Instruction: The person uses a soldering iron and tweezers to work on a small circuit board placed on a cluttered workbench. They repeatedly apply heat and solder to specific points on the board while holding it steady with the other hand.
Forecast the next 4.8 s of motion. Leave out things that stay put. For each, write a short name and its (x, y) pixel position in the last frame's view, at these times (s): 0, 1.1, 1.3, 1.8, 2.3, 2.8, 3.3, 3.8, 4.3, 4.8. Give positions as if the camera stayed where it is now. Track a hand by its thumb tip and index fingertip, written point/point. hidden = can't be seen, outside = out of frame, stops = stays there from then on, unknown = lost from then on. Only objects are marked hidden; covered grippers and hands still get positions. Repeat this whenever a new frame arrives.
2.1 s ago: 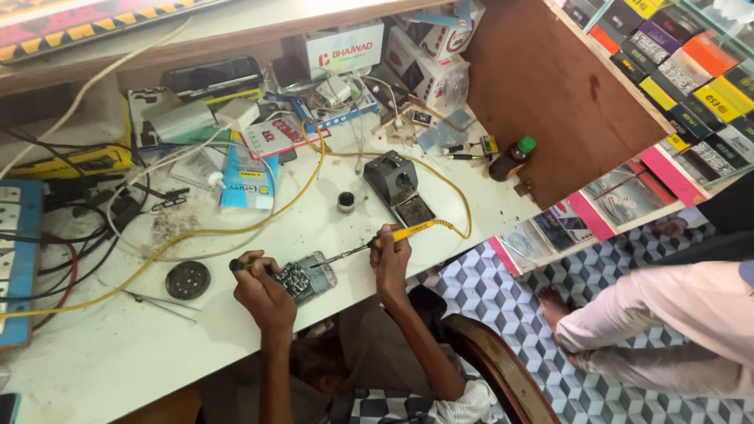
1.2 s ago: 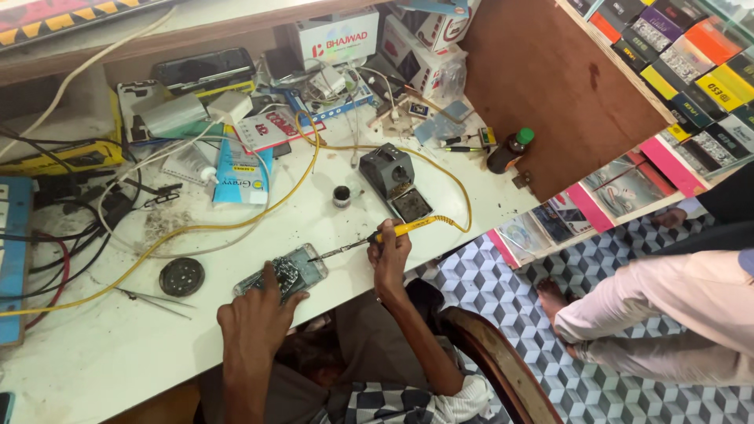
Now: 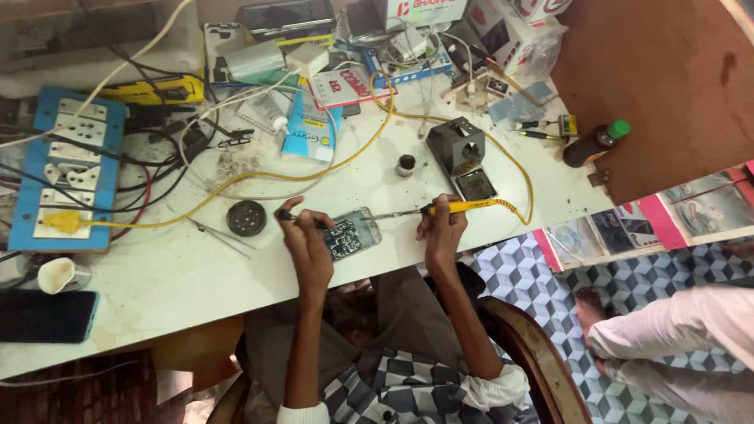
small black-handled screwdriver: (286, 216) (304, 210) stops
left hand: (304, 212)/(304, 199) (316, 208)/(326, 199) (319, 210)/(329, 198) (319, 212)/(329, 202) stops

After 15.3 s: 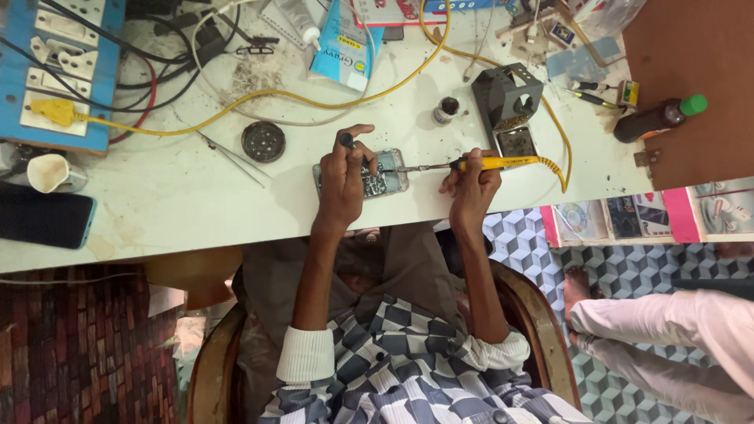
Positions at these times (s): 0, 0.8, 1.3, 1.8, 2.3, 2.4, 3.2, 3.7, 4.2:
left hand: (356, 143)/(372, 129) (361, 143)/(361, 106) (358, 141)/(366, 108) (357, 140)/(369, 113) (357, 143)/(370, 114) stops

